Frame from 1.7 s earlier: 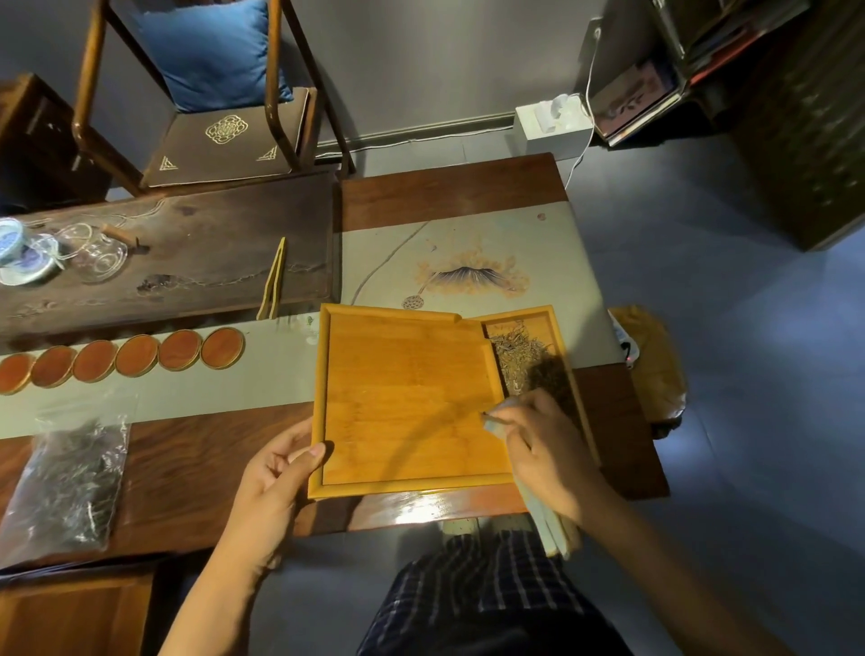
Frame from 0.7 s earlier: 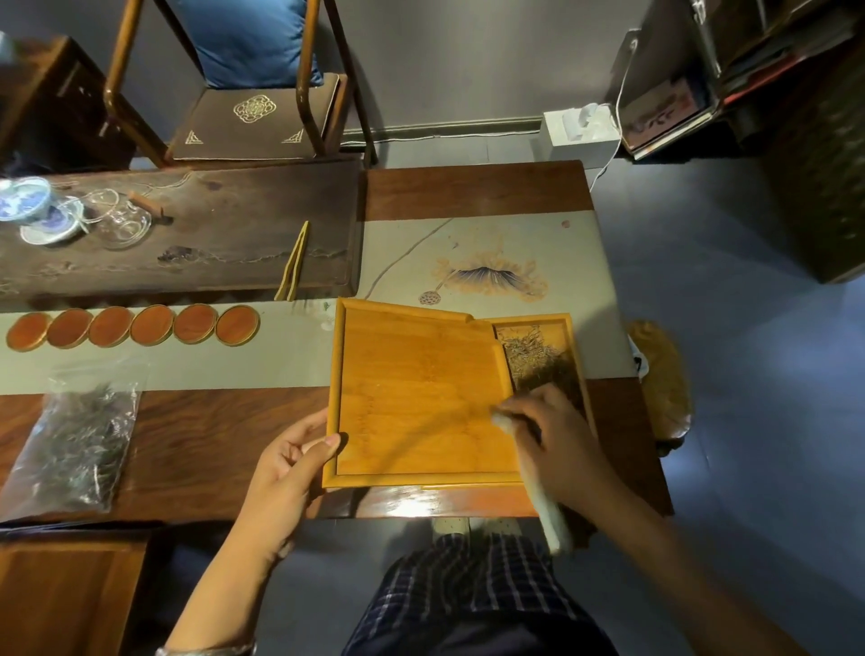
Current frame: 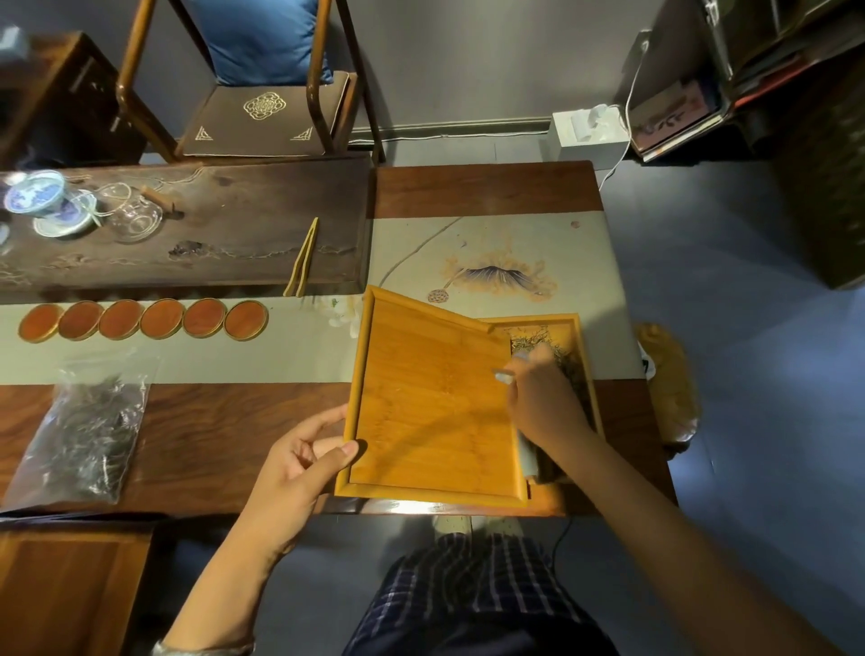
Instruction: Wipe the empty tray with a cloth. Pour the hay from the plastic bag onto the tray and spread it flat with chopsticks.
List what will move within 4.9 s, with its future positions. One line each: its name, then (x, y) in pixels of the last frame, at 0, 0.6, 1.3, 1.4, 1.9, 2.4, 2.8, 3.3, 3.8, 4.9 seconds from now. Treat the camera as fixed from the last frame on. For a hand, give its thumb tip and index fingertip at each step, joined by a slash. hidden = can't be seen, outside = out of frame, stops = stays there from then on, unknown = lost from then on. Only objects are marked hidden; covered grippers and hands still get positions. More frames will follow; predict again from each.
square bamboo tray: (432, 403) (392, 392) (306, 375) (307, 373) (333, 375) (291, 402) (243, 405) (271, 414) stops
folded grey-blue cloth: (527, 440) (559, 343) (440, 279) (439, 275) (453, 278) stops
left hand: (353, 447)/(358, 404) (296, 450)/(312, 417) (211, 450)/(226, 418) (211, 449)/(227, 415) (223, 453)/(238, 414) (198, 465)/(198, 439) (147, 455)/(147, 427) (179, 459)/(188, 429) (67, 397)/(66, 381) (76, 403)/(46, 375)
right hand: (511, 378)/(506, 365) (547, 296)/(531, 288) (408, 286)/(398, 277) (407, 284)/(398, 286) (426, 386)/(425, 356) (356, 420)/(367, 386) (302, 436)/(306, 401) (320, 441)/(330, 413) (184, 363)/(189, 348) (77, 357)/(71, 367)

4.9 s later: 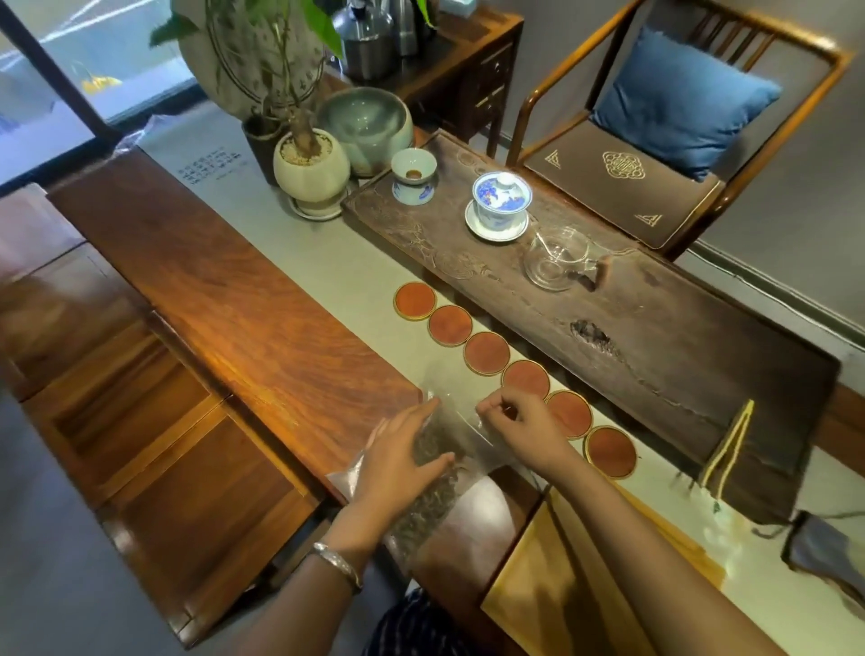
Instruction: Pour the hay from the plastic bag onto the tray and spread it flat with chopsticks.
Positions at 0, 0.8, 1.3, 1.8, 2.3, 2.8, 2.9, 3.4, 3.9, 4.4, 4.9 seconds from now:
clear plastic bag: (432, 480) (563, 529) (560, 539) (598, 549) (640, 562) outside outside (681, 638) (618, 632) outside outside
pile of dark dried hay strands: (430, 490) hidden hidden (599, 519) (616, 534) (710, 655) outside outside outside outside (612, 638)
left hand: (455, 451)/(436, 393) (565, 500)/(578, 538) (579, 502)/(578, 533) (562, 479)/(562, 518) (587, 458)/(576, 510) (632, 646)/(665, 548) outside/(685, 596) outside outside outside outside
right hand: (482, 406)/(477, 416) (584, 541)/(571, 525) (575, 519)/(571, 547) (671, 539)/(650, 567) (739, 568)/(722, 603) outside outside outside/(729, 613) outside outside outside

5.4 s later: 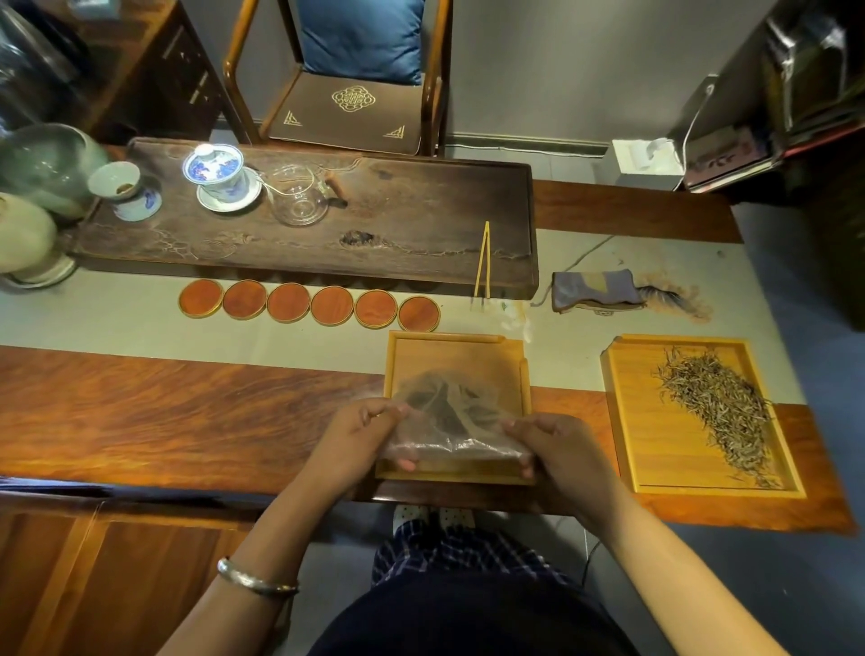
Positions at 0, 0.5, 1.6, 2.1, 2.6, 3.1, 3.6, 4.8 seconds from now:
clear plastic bag: (453, 422) (456, 413) (465, 465) (454, 472) (314, 390) (256, 404) (219, 387) (242, 397)
pair of bamboo chopsticks: (482, 264) (482, 264) (482, 264) (482, 264) (482, 264) (482, 264) (482, 264) (494, 398)
pile of dark dried hay strands: (450, 408) (449, 387) (448, 412) stops
left hand: (405, 404)/(422, 425) (395, 377)/(417, 416) (401, 403)/(404, 422) (385, 410)/(388, 426) (237, 377)/(241, 369) (194, 408)/(187, 396) (282, 347)/(281, 330) (379, 404)/(381, 400)
right hand: (504, 416)/(502, 446) (523, 394)/(516, 418) (525, 409)/(525, 431) (514, 412)/(522, 436) (362, 351)/(364, 354) (296, 384)/(298, 385) (416, 291)/(417, 282) (501, 422)/(501, 397)

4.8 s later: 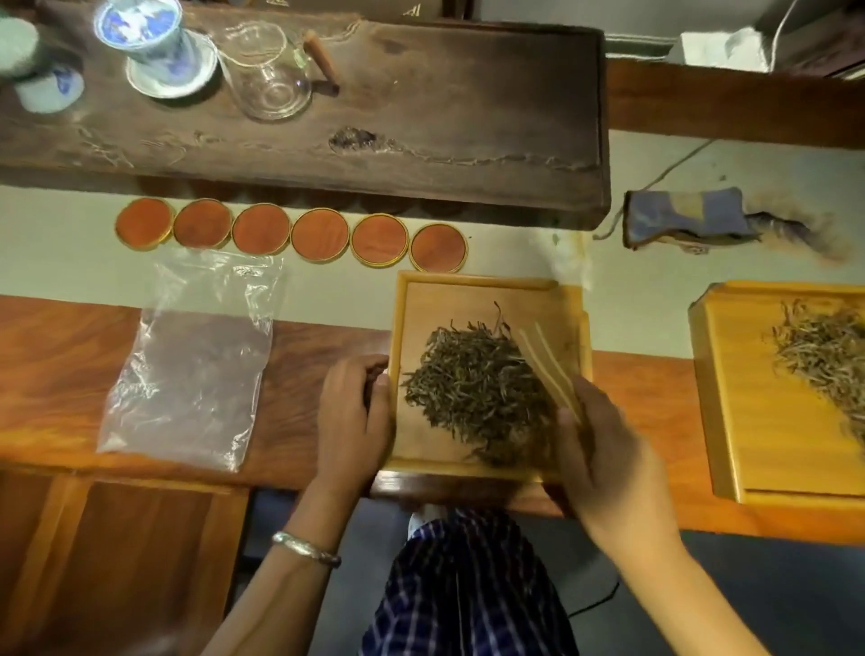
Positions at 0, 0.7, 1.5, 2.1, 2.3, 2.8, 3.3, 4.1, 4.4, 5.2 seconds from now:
pair of bamboo chopsticks: (550, 375) (488, 437) (444, 445) (440, 467) (434, 466) (428, 451) (433, 411) (497, 433) (540, 457) (575, 482)
left hand: (382, 375)/(385, 367) (385, 391)/(387, 377) (385, 390)/(387, 379) (385, 391)/(386, 377) (383, 389)/(388, 375) (371, 393)/(392, 373) (382, 403)/(389, 379) stops
right hand: (562, 413)/(559, 373) (500, 479)/(503, 449) (461, 481)/(465, 453) (459, 507)/(460, 476) (453, 510)/(455, 475) (452, 496)/(455, 465) (453, 446)/(457, 426) (504, 482)/(509, 448) (541, 505)/(547, 477) (574, 520)/(581, 500)

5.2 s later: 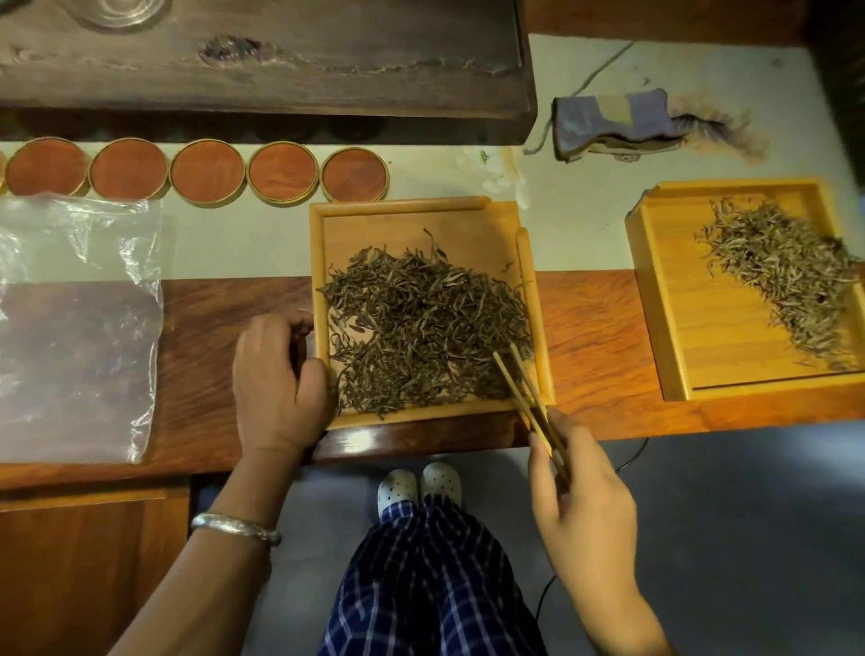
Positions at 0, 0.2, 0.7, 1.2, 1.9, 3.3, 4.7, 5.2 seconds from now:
pair of bamboo chopsticks: (530, 403) (511, 407) (527, 399) (426, 370) (387, 363) (476, 375) (369, 263) (386, 308)
right hand: (532, 442)/(538, 421) (519, 452)/(524, 431) (532, 447)/(539, 424) (442, 411)/(449, 379) (407, 395)/(410, 365) (488, 419)/(490, 386) (389, 287)/(389, 285) (398, 334)/(402, 342)

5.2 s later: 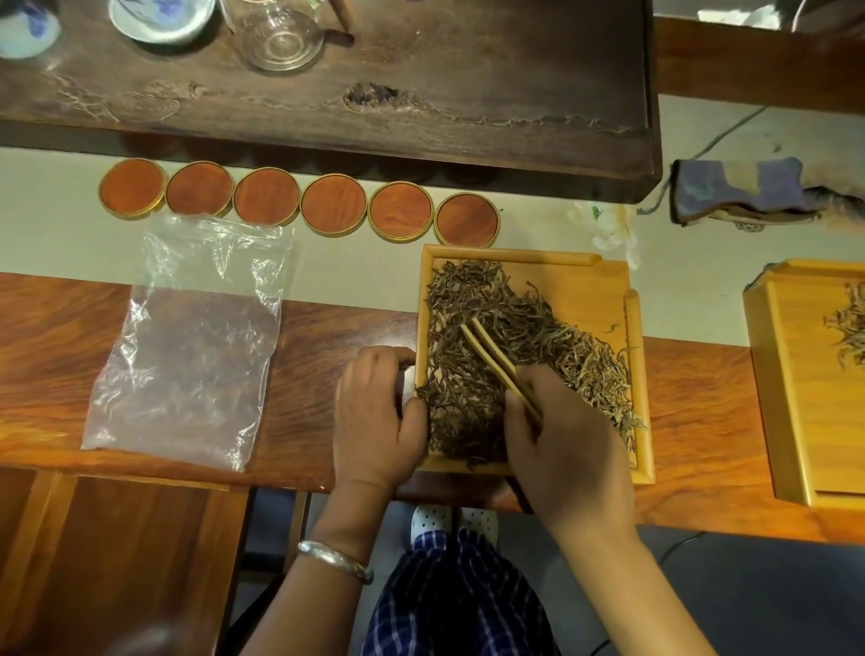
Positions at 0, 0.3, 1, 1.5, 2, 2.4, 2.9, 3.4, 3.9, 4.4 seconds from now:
pair of bamboo chopsticks: (497, 363) (498, 368) (479, 418) (580, 363) (540, 333) (555, 319) (518, 362) (617, 348) (634, 369) (615, 316)
right hand: (508, 391)/(508, 398) (508, 399)/(506, 397) (500, 456)/(491, 429) (592, 401)/(591, 386) (556, 362)/(551, 359) (570, 346)/(572, 348) (538, 390)/(535, 381) (627, 379)/(632, 372) (648, 398)/(650, 391) (630, 339)/(627, 338)

